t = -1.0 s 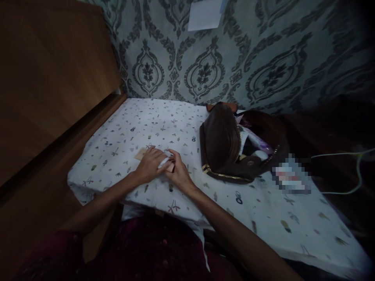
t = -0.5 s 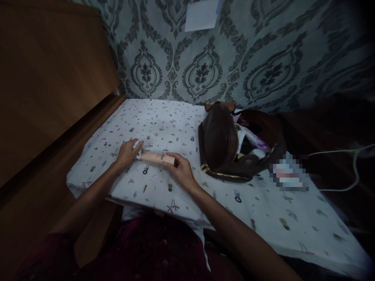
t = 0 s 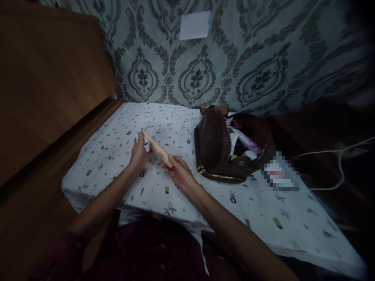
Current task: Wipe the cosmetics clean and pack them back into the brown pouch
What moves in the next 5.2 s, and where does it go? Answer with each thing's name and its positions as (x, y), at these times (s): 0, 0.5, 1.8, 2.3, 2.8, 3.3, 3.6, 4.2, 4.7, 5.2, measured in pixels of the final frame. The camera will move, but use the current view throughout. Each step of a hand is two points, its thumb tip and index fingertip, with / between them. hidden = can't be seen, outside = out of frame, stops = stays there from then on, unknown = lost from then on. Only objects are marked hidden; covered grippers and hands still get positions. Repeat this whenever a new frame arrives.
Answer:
peach cosmetic tube: (158, 150) (177, 138) (304, 122) (255, 129) (250, 130) (248, 134) (247, 130) (260, 132) (260, 132) (260, 136)
white wipe: (141, 142) (168, 147) (182, 173) (174, 180) (175, 186) (177, 188) (179, 188) (188, 136) (224, 114) (224, 114)
left hand: (140, 131)/(145, 134) (178, 159)/(173, 150) (176, 172)/(183, 160) (169, 179)/(175, 169) (168, 181)/(174, 172) (171, 182)/(177, 175) (174, 183)/(180, 176) (196, 134)/(192, 136) (225, 116)/(227, 111) (225, 116)/(225, 112)
right hand: (168, 154)/(169, 157) (177, 147)/(172, 156) (273, 122)/(259, 129) (239, 131)/(249, 123) (236, 135)/(243, 127) (236, 134)/(236, 132) (238, 128)/(238, 129) (301, 111)/(278, 112) (257, 115)/(246, 115) (238, 130)/(243, 118)

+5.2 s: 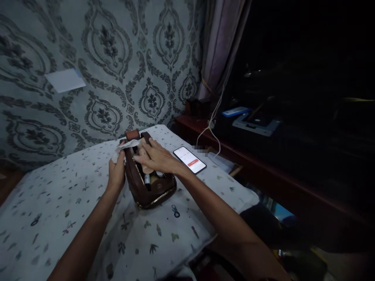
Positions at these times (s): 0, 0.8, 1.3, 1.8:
right hand: (135, 159)/(141, 143) (133, 166)/(135, 147) (129, 175)/(129, 151) (129, 173)/(127, 152)

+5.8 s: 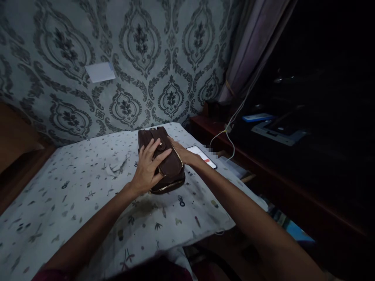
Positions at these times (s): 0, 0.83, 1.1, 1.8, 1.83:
left hand: (168, 169)/(171, 150) (157, 168)/(171, 151) (162, 177)/(167, 150) (161, 174)/(164, 149) (159, 175)/(164, 150)

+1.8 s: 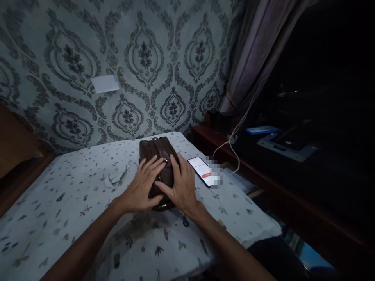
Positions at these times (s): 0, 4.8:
left hand: (161, 191)/(167, 165) (161, 134)/(157, 135)
right hand: (156, 181)/(170, 155) (152, 166)/(156, 140)

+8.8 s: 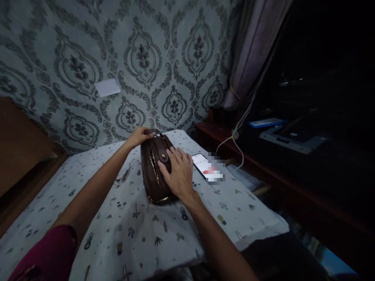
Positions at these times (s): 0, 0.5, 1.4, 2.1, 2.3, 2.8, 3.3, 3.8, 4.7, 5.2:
left hand: (156, 135)/(152, 137) (148, 136)/(144, 140) (149, 137)/(150, 139) (163, 135)/(160, 139) (164, 136)/(160, 139) (161, 140)/(159, 138) (150, 140)/(145, 144) (151, 144)/(146, 149) (166, 141)/(164, 140) (167, 141)/(162, 143)
right hand: (159, 161)/(165, 150) (149, 170)/(163, 152) (148, 170)/(164, 152) (161, 173)/(169, 157) (161, 173)/(169, 157) (160, 175)/(169, 157) (157, 177)/(166, 159) (157, 176)/(166, 159) (164, 176)/(170, 160) (163, 175)/(169, 160)

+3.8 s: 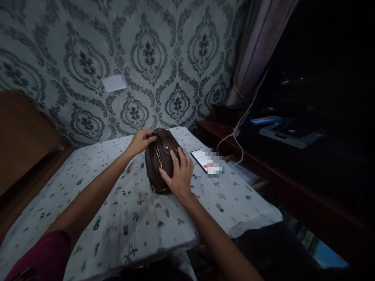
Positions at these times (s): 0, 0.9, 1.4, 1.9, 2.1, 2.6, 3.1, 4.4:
left hand: (156, 137)/(151, 142) (170, 135)/(168, 135) (171, 135)/(166, 137) (176, 141)/(170, 142) (166, 139)/(166, 136) (154, 139)/(149, 142) (157, 145)/(151, 147) (178, 143)/(172, 143)

